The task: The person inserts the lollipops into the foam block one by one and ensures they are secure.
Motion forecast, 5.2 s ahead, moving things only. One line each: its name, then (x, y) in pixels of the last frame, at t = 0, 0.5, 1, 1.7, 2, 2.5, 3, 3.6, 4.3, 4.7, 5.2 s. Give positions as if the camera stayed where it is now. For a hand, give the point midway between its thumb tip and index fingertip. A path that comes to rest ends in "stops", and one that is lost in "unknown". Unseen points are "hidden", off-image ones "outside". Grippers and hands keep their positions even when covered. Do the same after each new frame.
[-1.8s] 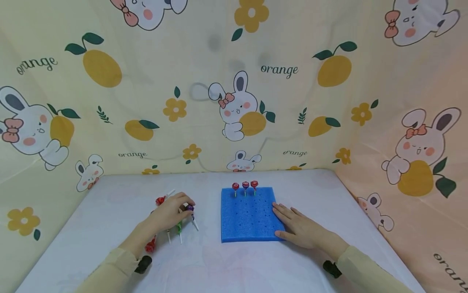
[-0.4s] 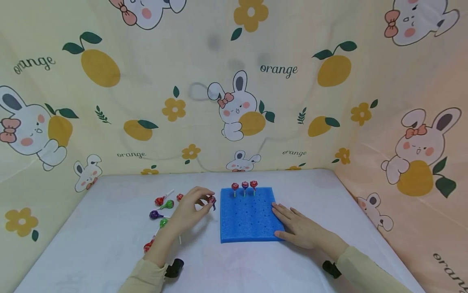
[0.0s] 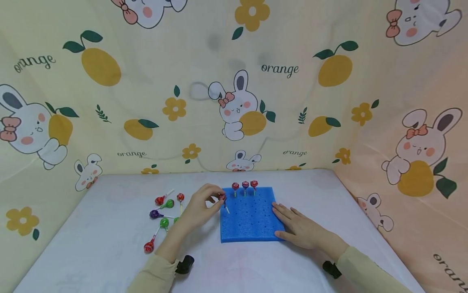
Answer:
red and purple lollipop: (222, 198) (235, 193) (243, 190) (250, 187) (251, 188) (254, 190) (256, 192) stops
left hand: (229, 198) (242, 193) (249, 190) (257, 187) (259, 188) (262, 190) (263, 193) (263, 194) (263, 194) (263, 192) (257, 188)

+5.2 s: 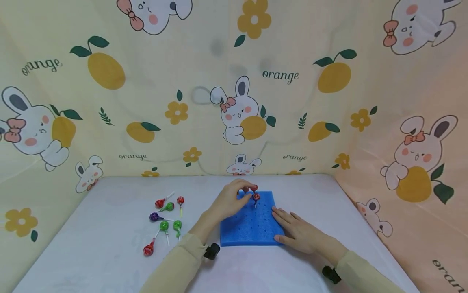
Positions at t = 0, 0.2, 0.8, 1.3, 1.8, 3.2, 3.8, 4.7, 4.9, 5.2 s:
red lollipop with yellow stick: (181, 201) (181, 201) (181, 201) hidden hidden (181, 198) (185, 191) (198, 187) (203, 189) (212, 190)
left hand: (257, 191) (251, 190) (230, 189) (208, 191) (192, 195) (187, 197) (192, 192) (206, 187) (211, 187) (220, 190)

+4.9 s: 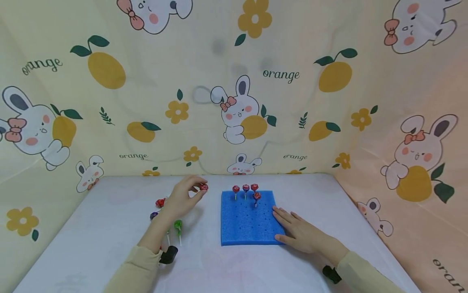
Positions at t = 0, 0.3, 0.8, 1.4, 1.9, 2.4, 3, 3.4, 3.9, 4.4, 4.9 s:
red lollipop with yellow stick: (203, 188) (212, 190) (226, 190) (238, 191) (244, 193) (245, 194) (246, 197) stops
left hand: (211, 187) (220, 189) (234, 191) (245, 191) (250, 193) (252, 195) (254, 197) (254, 197) (254, 197) (251, 196) (242, 196)

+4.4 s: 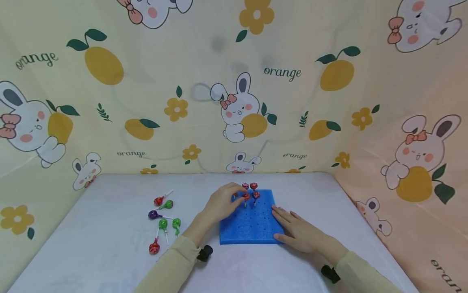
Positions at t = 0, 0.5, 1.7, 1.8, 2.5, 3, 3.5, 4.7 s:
left hand: (251, 195) (241, 195) (201, 196) (198, 197) (178, 203) (176, 204) (177, 206) (179, 198)

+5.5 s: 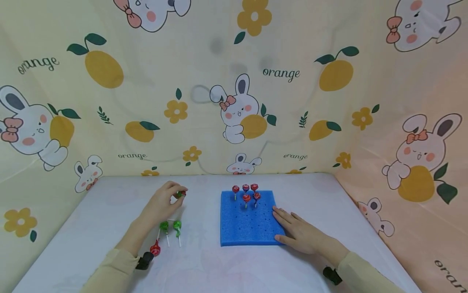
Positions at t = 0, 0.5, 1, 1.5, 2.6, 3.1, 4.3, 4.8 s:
green and red lollipop: (180, 195) (190, 193) (207, 193) (220, 191) (233, 195) (234, 197) stops
left hand: (190, 195) (200, 193) (217, 193) (230, 191) (241, 195) stops

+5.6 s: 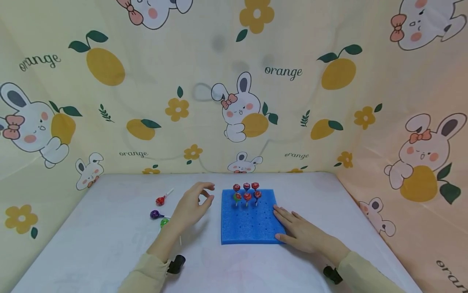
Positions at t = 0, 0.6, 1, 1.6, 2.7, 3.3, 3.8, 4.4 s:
purple lollipop: (155, 214) (155, 214) (155, 214) (155, 214) (155, 214) (155, 213) (157, 209) (163, 204)
left hand: (218, 191) (187, 190) (169, 190) (159, 205) (162, 216) (162, 214) (164, 210) (171, 205)

